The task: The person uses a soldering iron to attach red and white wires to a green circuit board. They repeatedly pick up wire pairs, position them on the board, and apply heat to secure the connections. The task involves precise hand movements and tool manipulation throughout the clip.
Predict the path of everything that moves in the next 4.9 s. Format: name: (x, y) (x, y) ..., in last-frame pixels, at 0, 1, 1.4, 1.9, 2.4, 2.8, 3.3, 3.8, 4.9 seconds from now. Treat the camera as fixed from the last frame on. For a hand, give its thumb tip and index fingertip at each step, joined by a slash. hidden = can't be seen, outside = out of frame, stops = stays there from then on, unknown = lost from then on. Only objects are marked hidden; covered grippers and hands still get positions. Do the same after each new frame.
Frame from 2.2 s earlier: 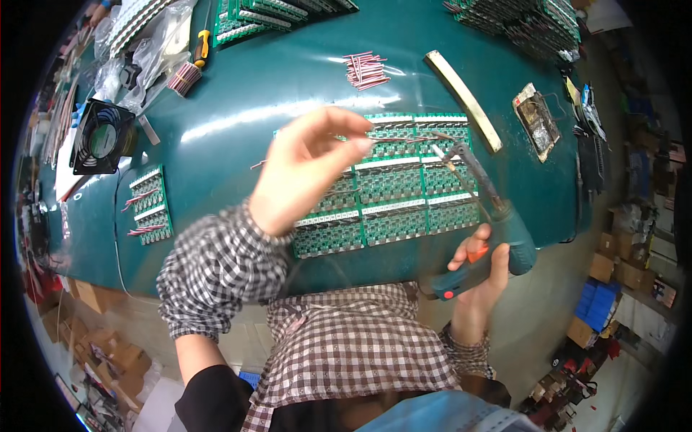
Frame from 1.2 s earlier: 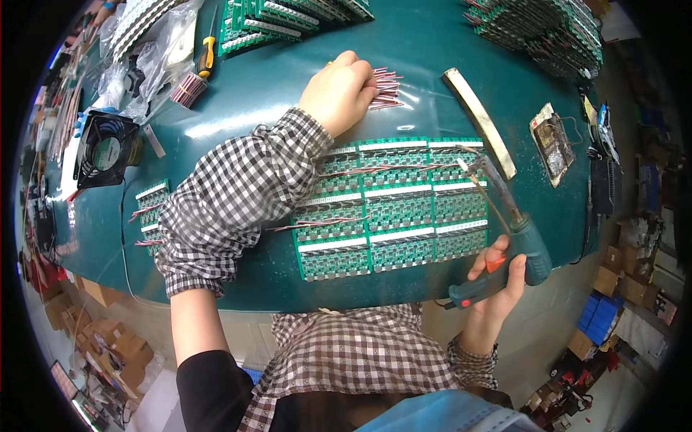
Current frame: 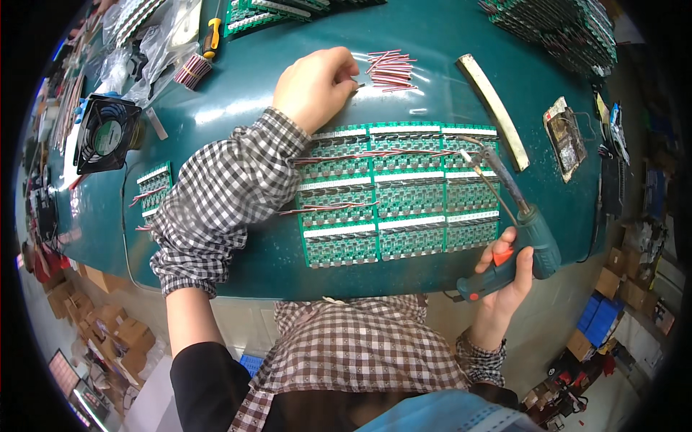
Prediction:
green soldering gun: (532, 230) (536, 238) (536, 241) (542, 251) (528, 264) (515, 268) (499, 269) (491, 267) (487, 265)
red and white wire pair: (359, 85) hidden hidden (373, 189) (370, 200) (378, 200) stops
left hand: (354, 82)/(349, 72) (372, 101)/(367, 96) (370, 97)/(363, 91) (363, 190)/(360, 184) (369, 201)/(369, 194) (376, 200)/(373, 197) stops
right hand: (531, 250)/(508, 233) (534, 260)/(513, 241) (534, 261)/(513, 242) (543, 272)/(519, 252) (523, 288)/(506, 260) (504, 294)/(496, 265) (489, 289)/(484, 265) (473, 294)/(476, 271) (465, 293)/(471, 269)

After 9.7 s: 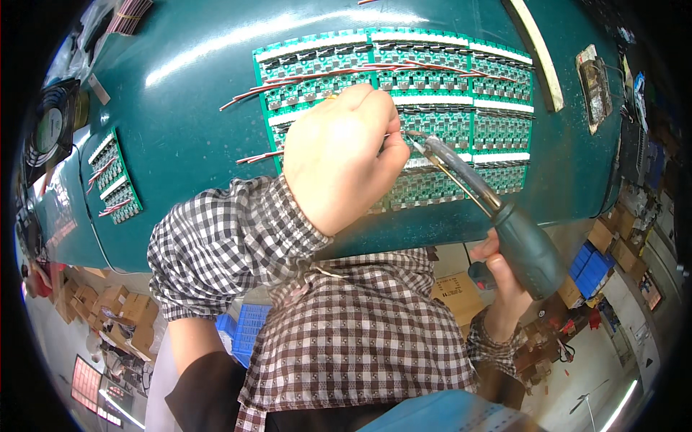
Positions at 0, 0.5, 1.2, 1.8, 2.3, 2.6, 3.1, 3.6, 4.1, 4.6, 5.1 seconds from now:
green soldering gun: (515, 227) (521, 230) (518, 230) (514, 230) (513, 230) (513, 229) (522, 232) (596, 239) (608, 227) (556, 225) (545, 216)
red and white wire pair: (391, 134) (391, 134) (391, 135) (392, 136) (393, 135) (393, 135) (395, 135) (371, 140) hidden hidden hidden
left hand: (383, 132)/(382, 130) (384, 131)/(383, 129) (382, 132)/(382, 128) (388, 133)/(385, 130) (388, 133)/(385, 130) (388, 133)/(385, 130) (388, 133)/(386, 129) (374, 136)/(374, 132) (394, 153)/(395, 136) (482, 131)/(482, 122) (460, 107)/(469, 105)
right hand: (489, 256)/(494, 227) (490, 262)/(499, 232) (493, 260)/(496, 229) (489, 261)/(492, 229) (487, 261)/(493, 226) (484, 260)/(494, 231) (496, 261)/(498, 233) (590, 251)/(580, 227) (601, 224)/(599, 208) (557, 255)/(524, 219) (544, 246)/(508, 212)

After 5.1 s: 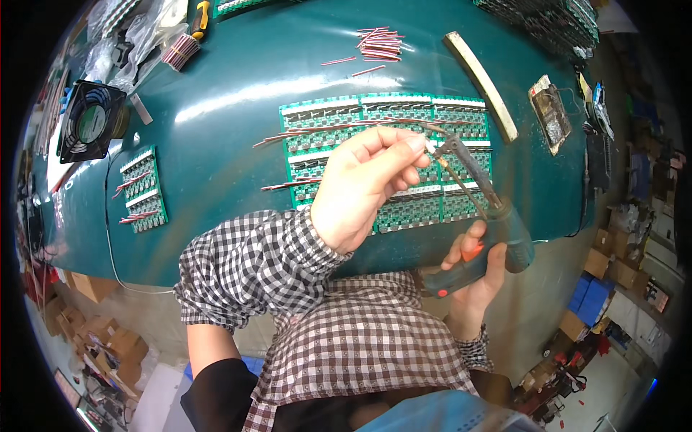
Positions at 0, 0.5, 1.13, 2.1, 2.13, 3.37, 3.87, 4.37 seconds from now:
green soldering gun: (504, 222) (520, 211) (534, 216) (516, 238) (515, 237) (495, 235) stops
red and white wire pair: (368, 71) (369, 69) hidden (381, 170) (380, 171) (385, 170) stops
left hand: (412, 142)/(421, 142) (361, 67)/(354, 61) (354, 143)/(352, 137) (376, 167)/(376, 165) stops
right hand: (507, 246)/(474, 227) (525, 231)/(493, 218) (537, 236)/(510, 221) (510, 262)/(495, 238) (508, 261)/(494, 238) (477, 260)/(478, 238) (471, 261)/(475, 239) (471, 259)/(473, 241)

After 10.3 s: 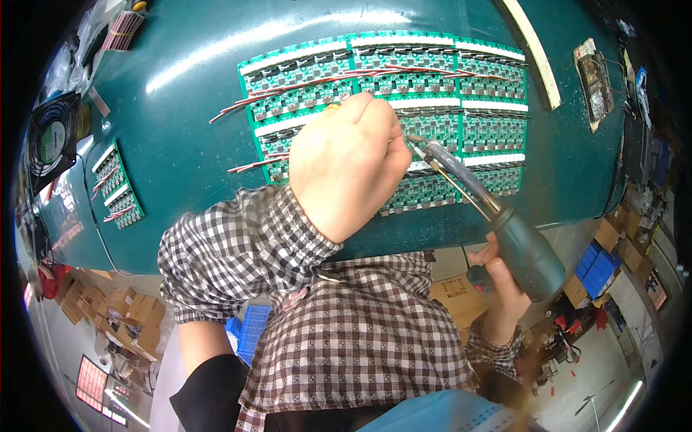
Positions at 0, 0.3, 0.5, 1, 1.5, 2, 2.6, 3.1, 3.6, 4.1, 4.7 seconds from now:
green soldering gun: (515, 231) (519, 232) (525, 232) (579, 193) (555, 176) (563, 168) (567, 172) (565, 170) (582, 195) (567, 229) (543, 235)
red and white wire pair: (395, 139) (395, 139) (394, 140) (339, 143) (339, 143) (339, 143) (339, 143) (339, 143) (339, 143) hidden hidden
red and white wire pair: hidden hidden hidden outside outside outside outside (340, 7) hidden hidden (384, 139)
large green circuit board panel: (407, 122) (407, 122) (407, 122) (407, 122) (384, 129) (394, 126) stops
left hand: (386, 136)/(384, 134) (387, 136)/(385, 134) (387, 136)/(386, 134) (391, 218)/(420, 196) (368, 230)/(411, 205) outside outside (330, 3)/outside (343, 41)/(337, 28) (388, 139)/(386, 135) (384, 137)/(380, 133)
right hand: (488, 259)/(494, 233) (494, 262)/(499, 227) (497, 260)/(503, 231) (579, 213)/(566, 171) (553, 193)/(534, 153) (566, 191)/(546, 161) (568, 188)/(546, 164) (567, 186)/(547, 162) (580, 214)/(559, 182) (556, 259)/(540, 215) (526, 262)/(515, 231)

